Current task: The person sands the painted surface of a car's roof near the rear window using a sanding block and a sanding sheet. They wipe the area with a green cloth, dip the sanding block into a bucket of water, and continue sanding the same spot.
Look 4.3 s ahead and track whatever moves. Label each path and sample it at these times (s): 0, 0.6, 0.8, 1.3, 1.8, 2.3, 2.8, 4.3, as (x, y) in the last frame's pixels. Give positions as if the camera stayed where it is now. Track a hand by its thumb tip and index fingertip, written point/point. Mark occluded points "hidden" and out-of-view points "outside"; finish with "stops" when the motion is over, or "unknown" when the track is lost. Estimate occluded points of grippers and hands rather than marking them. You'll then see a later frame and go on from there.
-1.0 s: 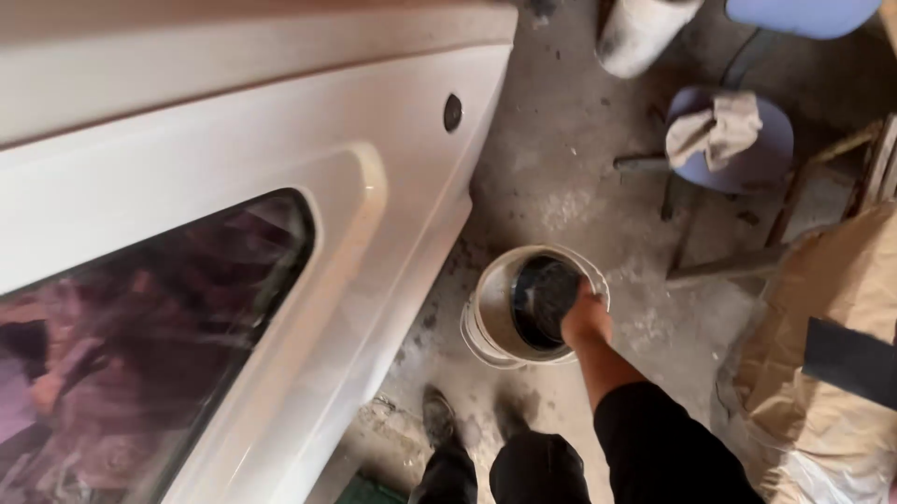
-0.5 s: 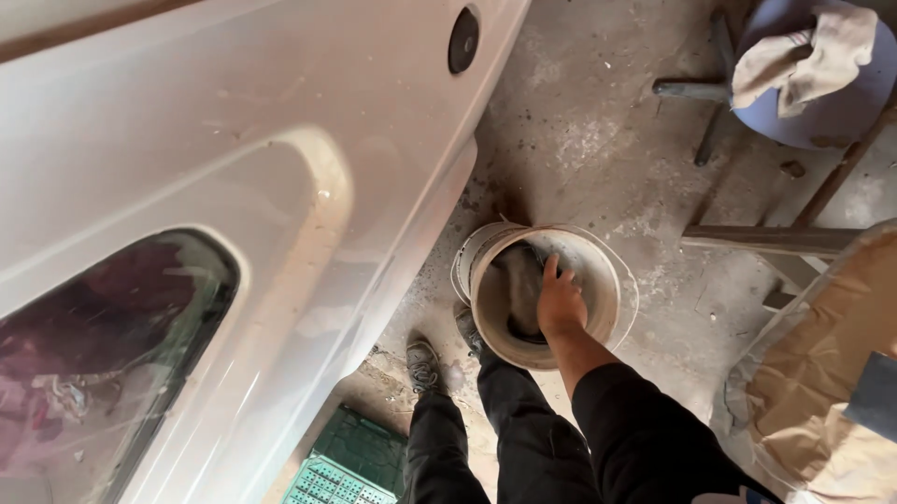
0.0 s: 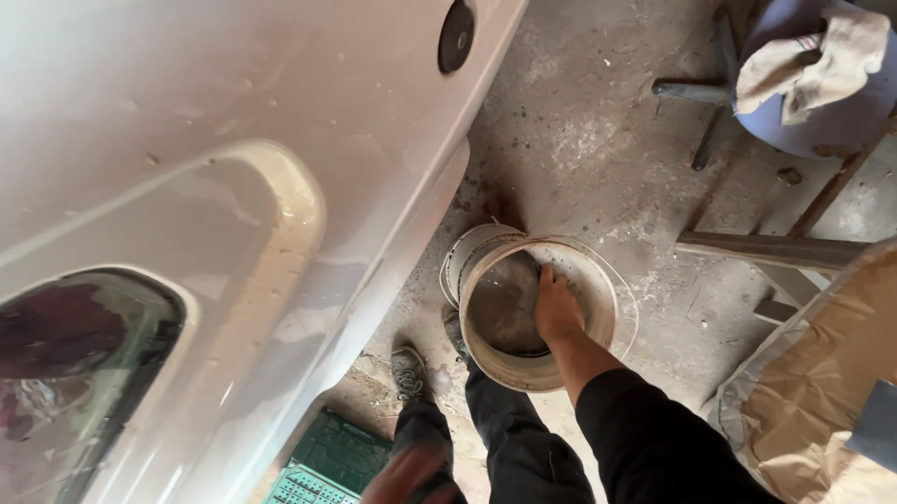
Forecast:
black plastic basin: (509, 304) (509, 308) (511, 312) (506, 317) (511, 326) (533, 334) (526, 331) hidden
left hand: outside/(428, 461) (508, 325)/(475, 312) (499, 325)/(460, 305) (493, 335)/(464, 306) (481, 350)/(471, 326) (477, 340)/(457, 318) (458, 349)/(455, 317) unknown
right hand: (548, 293)/(549, 263) (552, 300)/(551, 265) (556, 311)/(553, 271) (558, 324)/(545, 286) (573, 342)/(563, 297) (586, 352)/(588, 311) (572, 351)/(569, 320) unknown

